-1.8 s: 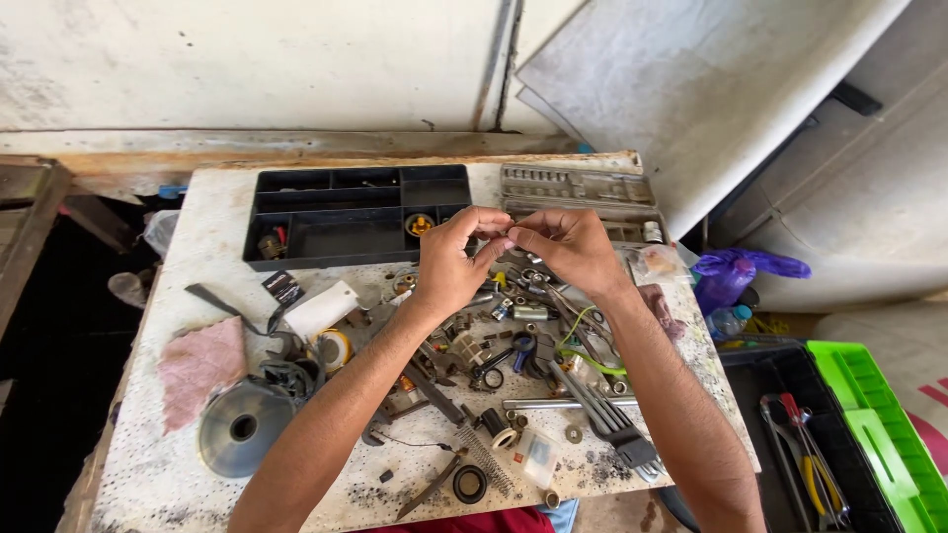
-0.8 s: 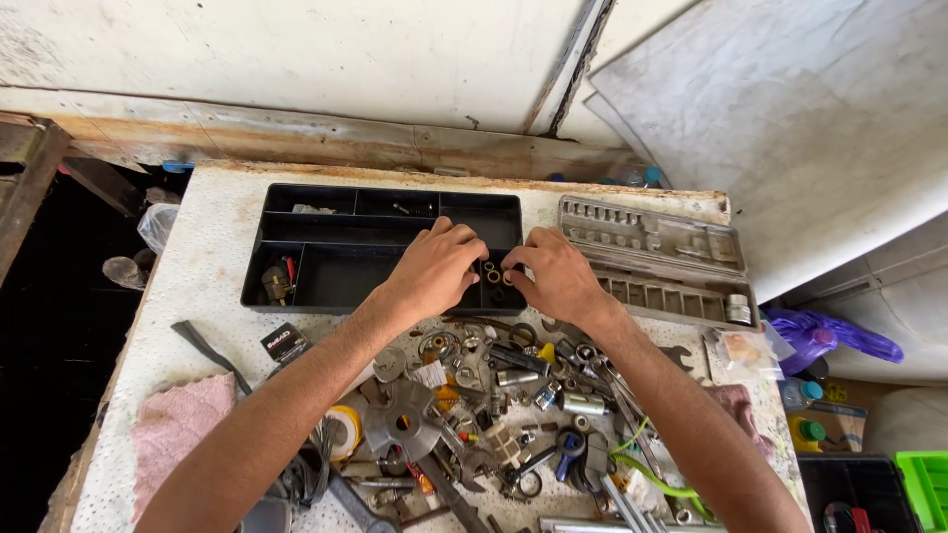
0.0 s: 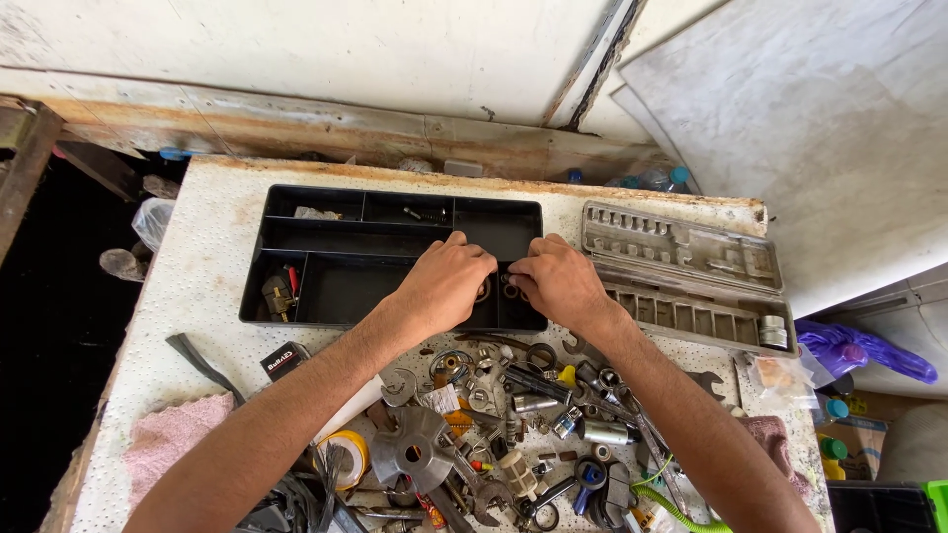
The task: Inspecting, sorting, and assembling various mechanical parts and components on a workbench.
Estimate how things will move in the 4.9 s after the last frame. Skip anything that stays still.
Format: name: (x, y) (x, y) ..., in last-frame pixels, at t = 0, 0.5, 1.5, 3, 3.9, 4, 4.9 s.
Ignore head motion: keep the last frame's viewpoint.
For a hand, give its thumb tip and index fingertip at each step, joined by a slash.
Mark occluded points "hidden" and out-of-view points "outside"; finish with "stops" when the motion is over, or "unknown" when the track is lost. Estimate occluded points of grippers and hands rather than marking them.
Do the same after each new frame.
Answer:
small dark ring: (511, 284) (501, 324) stops
black cylindrical flashlight: hidden hidden (531, 401) (654, 466) (726, 416) (717, 416) (516, 394)
mauve cleaning rag: (769, 447) (769, 447) (769, 447) (769, 447) (740, 445) (768, 450) (562, 397)
left hand: (471, 288)/(482, 272) (484, 326)/(487, 297) (500, 392)/(518, 371) (664, 489)/(670, 452) (736, 435)/(744, 405) (730, 435)/(736, 405) (524, 409)/(515, 376)
right hand: (517, 282)/(515, 271) (549, 302)/(553, 283) (547, 437)/(552, 396) (652, 395)/(624, 417) (759, 463)/(774, 460) (794, 459)/(798, 435) (575, 420)/(551, 391)

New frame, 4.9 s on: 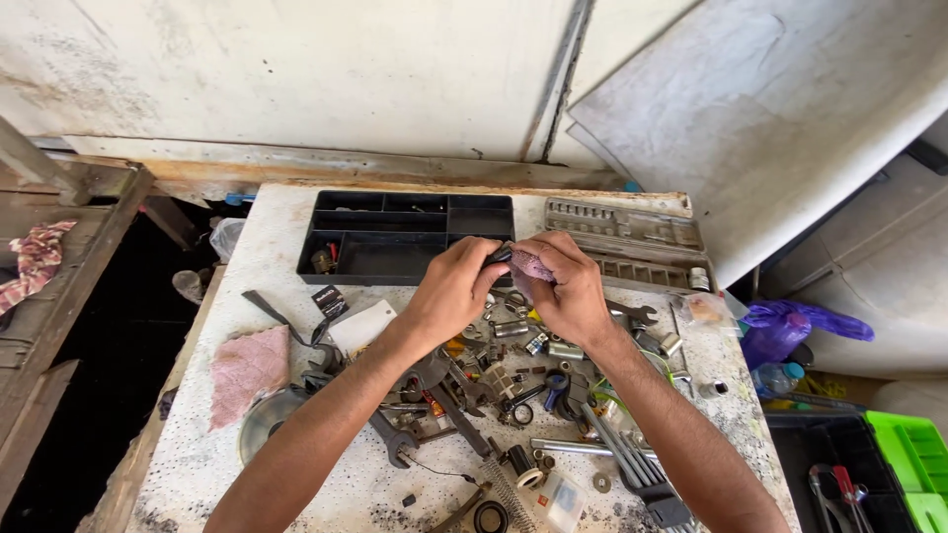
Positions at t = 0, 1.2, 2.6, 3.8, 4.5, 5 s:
black cylindrical flashlight: (499, 256) (477, 237) (464, 278) (677, 300) (700, 293) (613, 255)
mauve cleaning rag: (530, 269) (501, 254) (506, 274) (709, 362) (703, 348) (703, 348)
left hand: (505, 266)/(498, 247) (470, 225)/(471, 231) (471, 292)/(466, 276) (664, 315)/(674, 291) (685, 308)/(696, 285) (602, 271)/(598, 241)
right hand: (538, 276)/(518, 245) (485, 254)/(489, 220) (482, 284)/(487, 268) (720, 329)/(721, 323) (758, 289)/(741, 292) (653, 258)/(642, 246)

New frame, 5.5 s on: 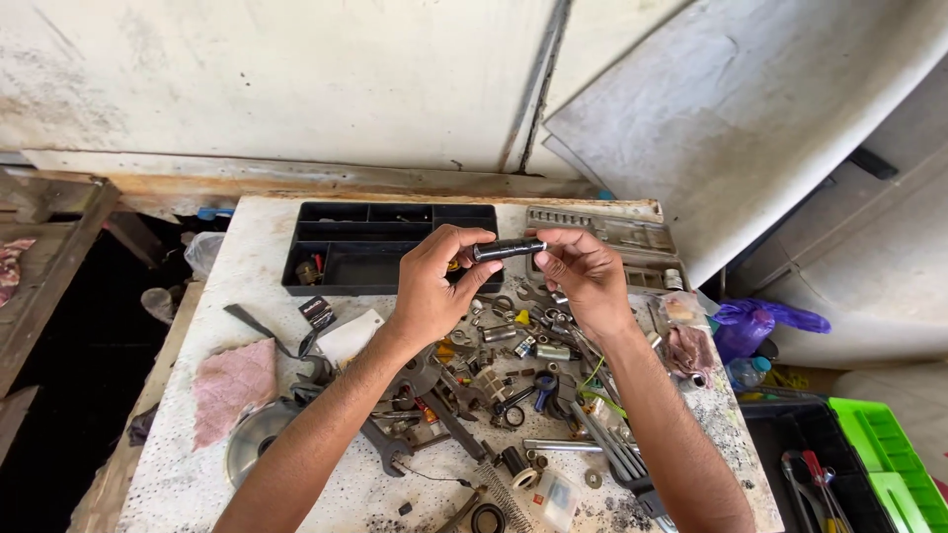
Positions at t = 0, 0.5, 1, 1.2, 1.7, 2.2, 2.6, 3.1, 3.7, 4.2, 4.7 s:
black cylindrical flashlight: (507, 249) (476, 247) (464, 244) (447, 232) (418, 204) (420, 221) (419, 228) (418, 241) stops
left hand: (499, 266)/(489, 237) (458, 260)/(451, 234) (435, 258)/(434, 236) (418, 245)/(415, 220) (398, 212)/(394, 194) (399, 231)/(396, 218) (398, 233)/(395, 220) (411, 224)/(405, 215) (492, 252)/(484, 238) (554, 314)/(553, 295) (559, 350)/(577, 331)
right hand: (541, 258)/(540, 238) (506, 265)/(506, 245) (499, 255)/(493, 234) (482, 241)/(476, 222) (447, 216)/(447, 203) (445, 225)/(442, 214) (443, 229)/(441, 215) (479, 223)/(478, 212) (557, 267)/(560, 248) (591, 321)/(596, 309) (598, 340)/(599, 337)

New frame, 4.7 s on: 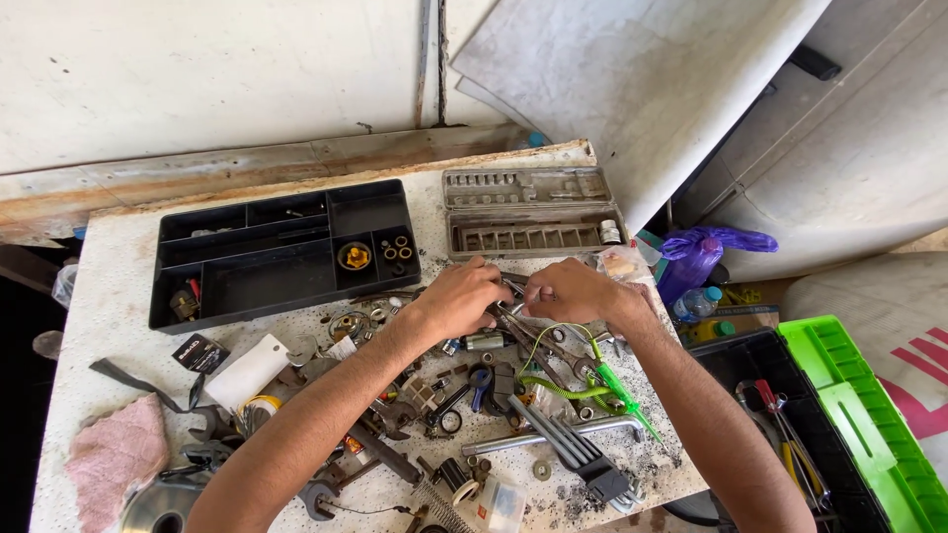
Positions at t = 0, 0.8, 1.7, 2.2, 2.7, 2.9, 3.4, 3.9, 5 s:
chrome socket: (592, 300) (592, 300) (592, 300) (592, 300) (592, 300) (591, 309) (589, 314) (567, 262) (378, 267)
left hand: (489, 329)/(507, 305) (448, 312)/(462, 292) (452, 297)/(460, 291) (520, 289)/(543, 270) (573, 316)/(581, 297) (568, 321)/(580, 294) (556, 294)/(569, 279) (560, 265)/(566, 268) (393, 288)/(374, 246)
right hand: (528, 313)/(530, 307) (521, 293)/(524, 284) (569, 290)/(562, 282) (609, 319)/(605, 300) (613, 309)/(612, 299) (596, 321)/(602, 314) (593, 326)/(601, 315) (571, 283)/(578, 271) (408, 262)/(386, 260)

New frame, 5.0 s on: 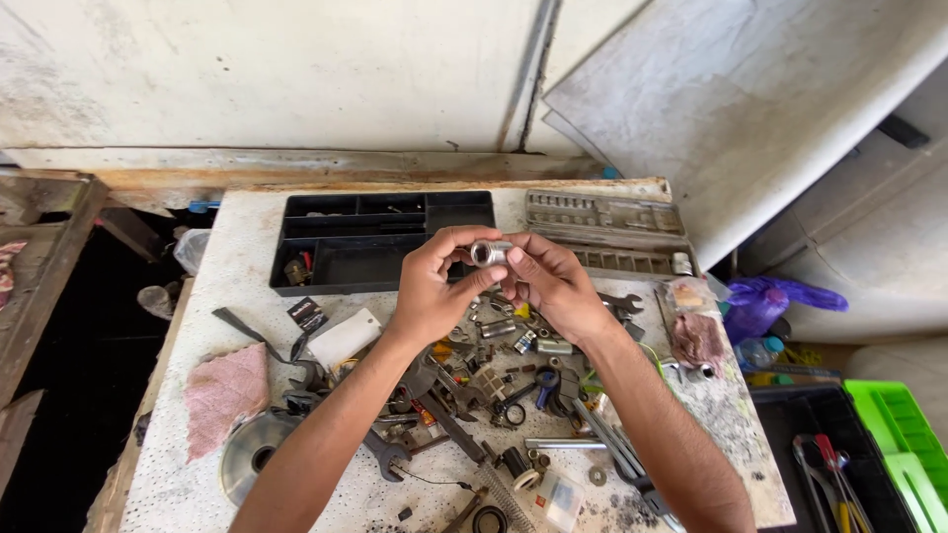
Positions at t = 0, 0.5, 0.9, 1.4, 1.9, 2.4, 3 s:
chrome socket: (490, 253) (601, 265) (636, 284) (641, 282) (594, 258) (469, 253) (471, 236)
thin metal rod: (662, 315) (662, 315) (662, 315) (657, 311) (648, 288) (496, 255) (491, 243)
left hand: (502, 272)/(494, 234) (600, 257)/(605, 244) (637, 297)/(638, 275) (641, 299)/(641, 274) (586, 264)/(592, 252) (456, 242)/(488, 249) (462, 228)/(488, 223)
right hand: (516, 252)/(494, 250) (628, 292)/(634, 290) (669, 330)/(670, 325) (652, 329)/(670, 328) (646, 279)/(652, 281) (513, 272)/(499, 253) (501, 257)/(491, 227)

